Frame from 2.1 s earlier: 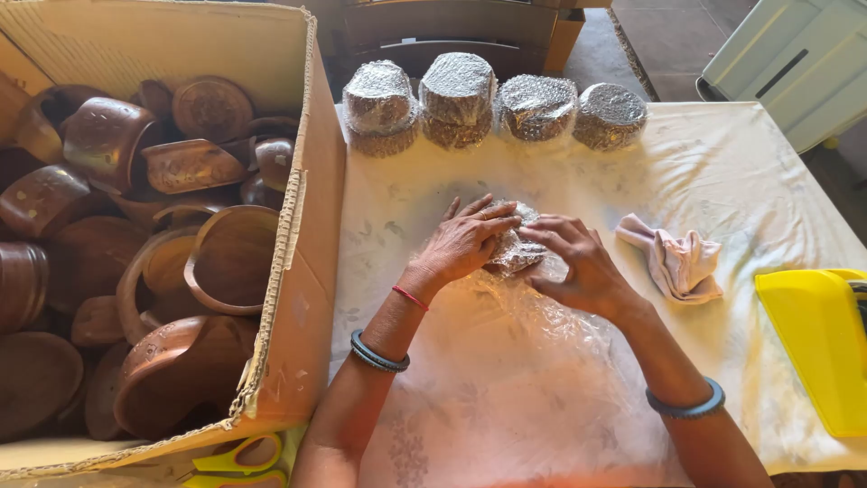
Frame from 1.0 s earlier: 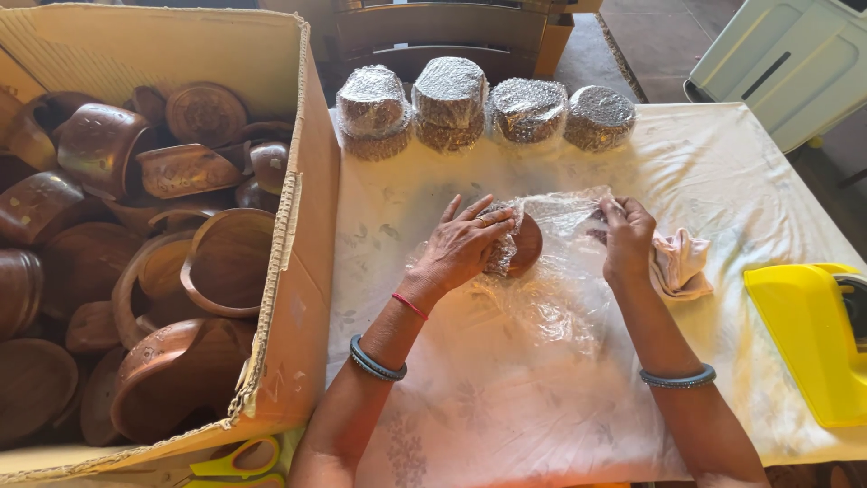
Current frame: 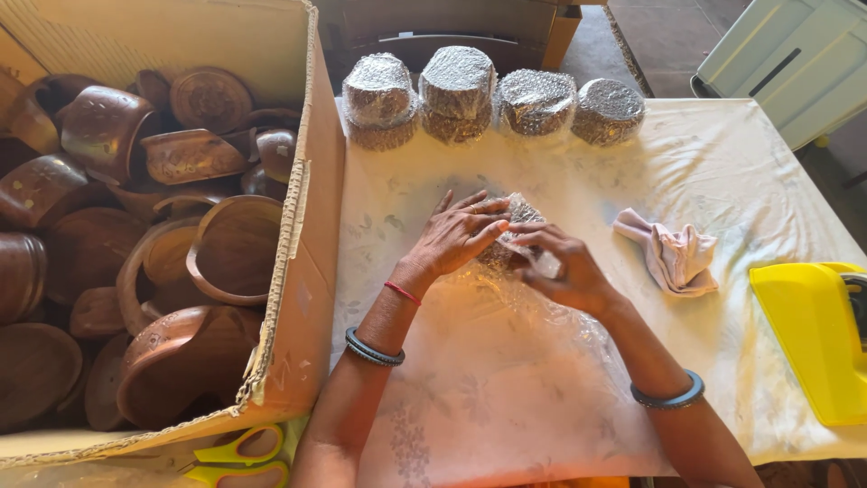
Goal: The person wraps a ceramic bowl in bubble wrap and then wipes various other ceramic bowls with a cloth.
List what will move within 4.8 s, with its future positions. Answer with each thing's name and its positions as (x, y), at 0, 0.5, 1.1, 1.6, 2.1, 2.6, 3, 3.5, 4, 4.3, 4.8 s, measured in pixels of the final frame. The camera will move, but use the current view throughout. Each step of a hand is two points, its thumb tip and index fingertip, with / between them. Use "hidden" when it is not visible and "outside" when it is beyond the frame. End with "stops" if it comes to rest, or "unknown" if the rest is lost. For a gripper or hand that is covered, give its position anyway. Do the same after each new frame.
clear bubble wrap sheet: (515, 258) (533, 265) (534, 266) (532, 253) (522, 258) (525, 264) (527, 266) (519, 272) (498, 269) (500, 268) (509, 265)
left hand: (502, 228)/(508, 219) (510, 255)/(506, 217) (510, 259)/(507, 229) (506, 254)/(502, 226) (510, 256)/(507, 224) (511, 268)/(509, 225) (511, 269)/(509, 222) (513, 268)/(509, 221) (461, 241)/(433, 240) (445, 246)/(438, 246) (520, 216)/(506, 223)
right hand: (517, 276)/(509, 243) (569, 262)/(574, 254) (643, 285)/(634, 271) (490, 290)/(487, 268) (584, 247)/(578, 229) (522, 382)/(507, 368) (595, 339)/(589, 315) (526, 225)/(524, 192) (511, 237)/(504, 211) (512, 238)/(504, 213) (517, 242)/(514, 209)

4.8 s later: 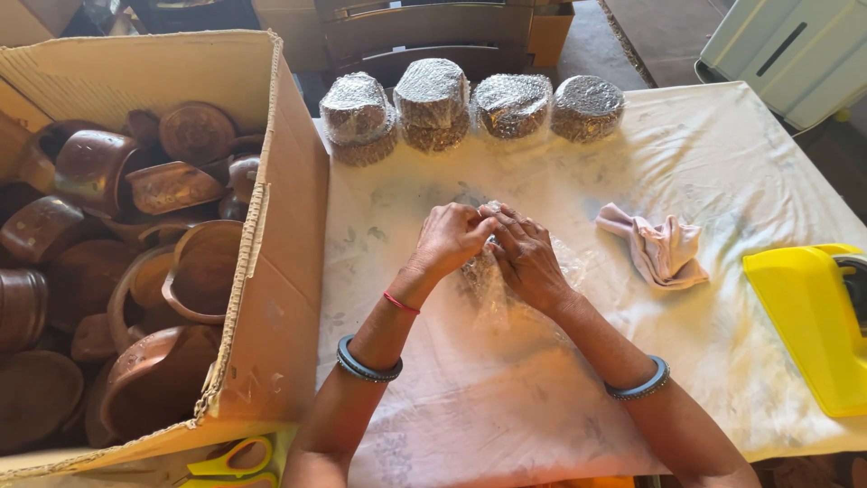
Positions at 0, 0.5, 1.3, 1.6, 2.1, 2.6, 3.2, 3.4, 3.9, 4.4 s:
clear bubble wrap sheet: (488, 268) (486, 259) (517, 254) (520, 262) (517, 249) (529, 259) (526, 270) (530, 278) (516, 277) (518, 273)
small brown ceramic bowl: (490, 249) (491, 246) (503, 241) (504, 240) (505, 239) (506, 240) stops
left hand: (493, 219)/(483, 227) (462, 226)/(468, 223) (483, 255)/(488, 243) (492, 254)/(487, 243) (490, 249)/(488, 241) (497, 257)/(490, 247) stops
right hand: (494, 246)/(488, 213) (506, 250)/(489, 233) (530, 307)/(529, 296) (537, 321)/(549, 308) (540, 276)/(548, 267) (639, 264)/(628, 258) (515, 336)/(517, 330) (515, 347)/(524, 350) (547, 340)/(541, 301) (499, 346)/(485, 313)

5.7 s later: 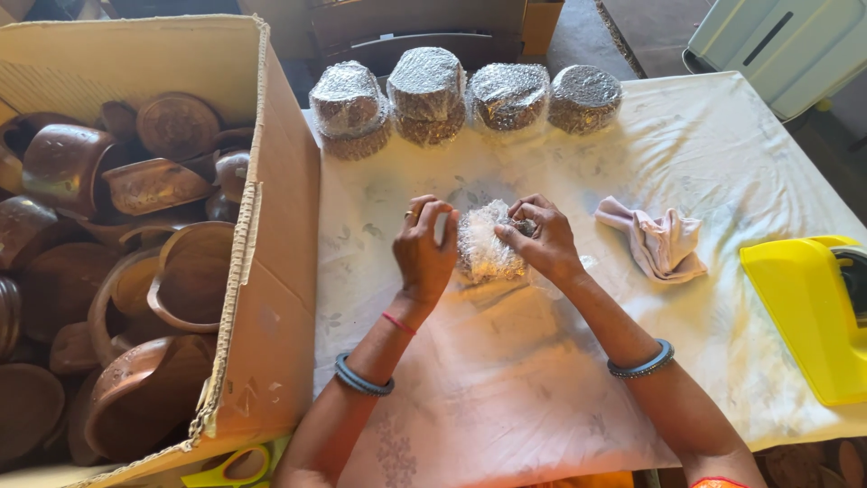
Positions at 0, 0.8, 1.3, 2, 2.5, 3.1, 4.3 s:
clear bubble wrap sheet: (490, 244) (524, 251) (517, 247) (522, 242) (505, 240) (519, 236) (503, 235)
left hand: (453, 210)/(447, 211) (512, 262)/(488, 230) (513, 262)/(489, 231) (511, 256)/(500, 228) (514, 257)/(498, 234) (509, 244)/(496, 240) (504, 244)/(493, 247)
right hand: (497, 229)/(511, 225) (595, 295)/(592, 258) (559, 287)/(576, 221) (562, 239)/(562, 235) (518, 213)/(515, 202) (561, 234)/(556, 225) (518, 236)/(509, 218)

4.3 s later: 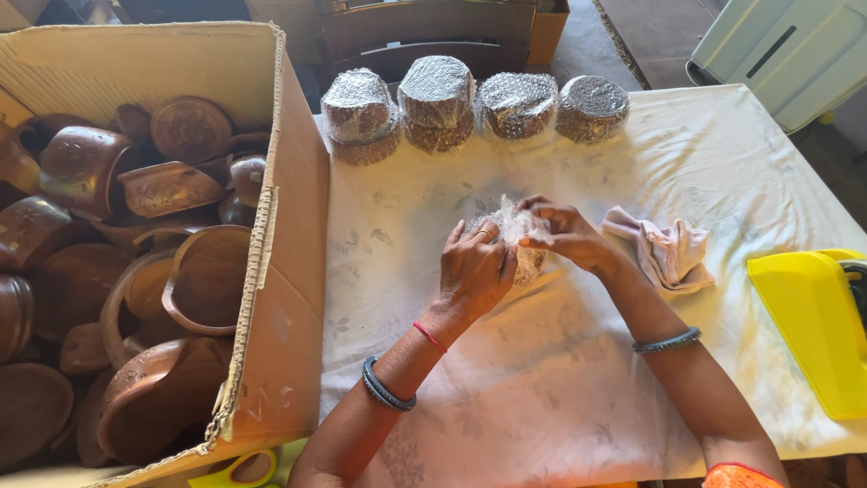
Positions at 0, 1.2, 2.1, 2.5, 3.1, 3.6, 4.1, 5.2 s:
left hand: (514, 250)/(502, 253) (505, 258)/(442, 204) (524, 254)/(508, 212) (529, 254)/(512, 210) (529, 253)/(517, 207) (524, 253)/(525, 220) (503, 227)/(496, 193) (518, 232)/(502, 202)
right hand: (527, 243)/(518, 225) (488, 229)/(486, 211) (544, 204)/(543, 205) (533, 245)/(521, 205) (536, 221)/(534, 217) (544, 224)/(544, 214) (534, 240)/(528, 225) (531, 227)/(532, 222)

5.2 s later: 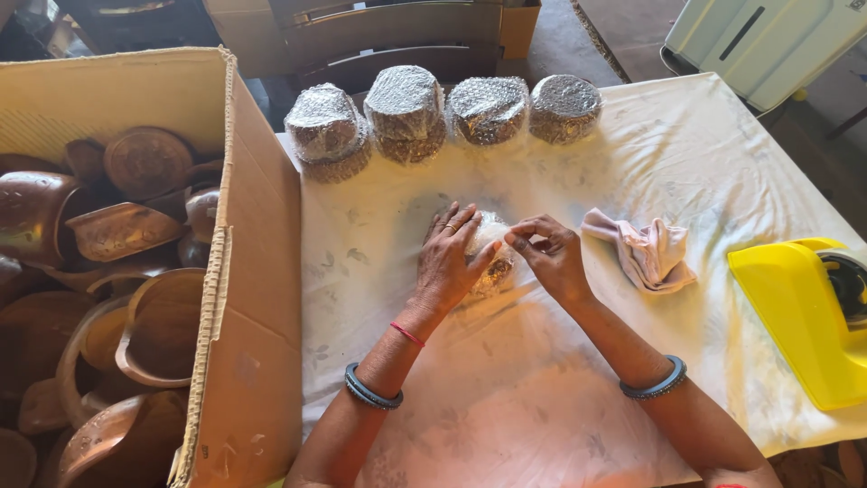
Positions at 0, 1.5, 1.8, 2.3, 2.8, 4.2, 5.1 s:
left hand: (495, 245)/(478, 214) (466, 236)/(466, 220) (470, 239)/(473, 225) (488, 250)/(480, 216) (494, 259)/(488, 221) (499, 265)/(486, 218) (488, 258)/(501, 225)
right hand: (508, 239)/(510, 233) (496, 254)/(500, 217) (498, 243)/(501, 231) (498, 234)/(498, 216) (505, 224)/(496, 220) (511, 256)/(504, 241) (524, 263)/(509, 240)

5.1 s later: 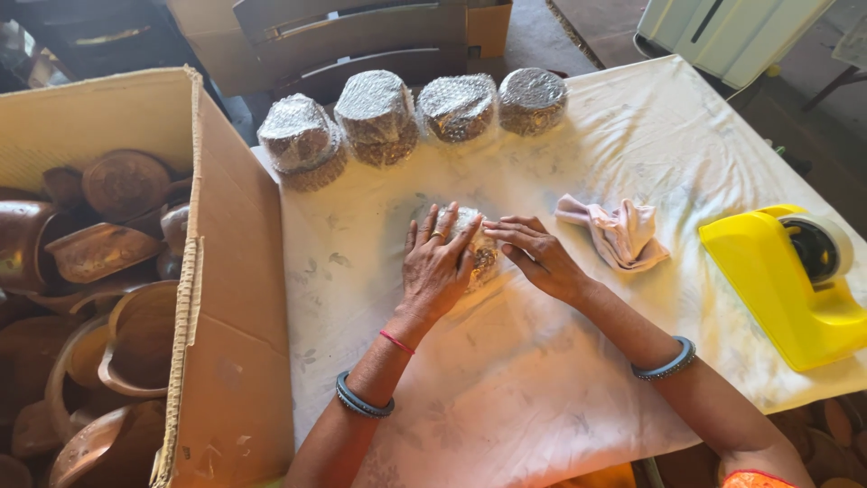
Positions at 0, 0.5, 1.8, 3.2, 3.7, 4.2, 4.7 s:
strip of clear tape: hidden hidden outside (494, 227) (505, 219) (489, 222) (496, 221)
left hand: (469, 248)/(479, 215) (471, 248)/(478, 215) (470, 253)/(480, 223) (475, 246)/(459, 198) (475, 247)/(477, 200) stops
right hand: (504, 250)/(488, 229) (510, 258)/(511, 238) outside (508, 230)/(509, 230) (512, 199)/(508, 203) (489, 223)/(501, 192) (498, 217)/(507, 193)

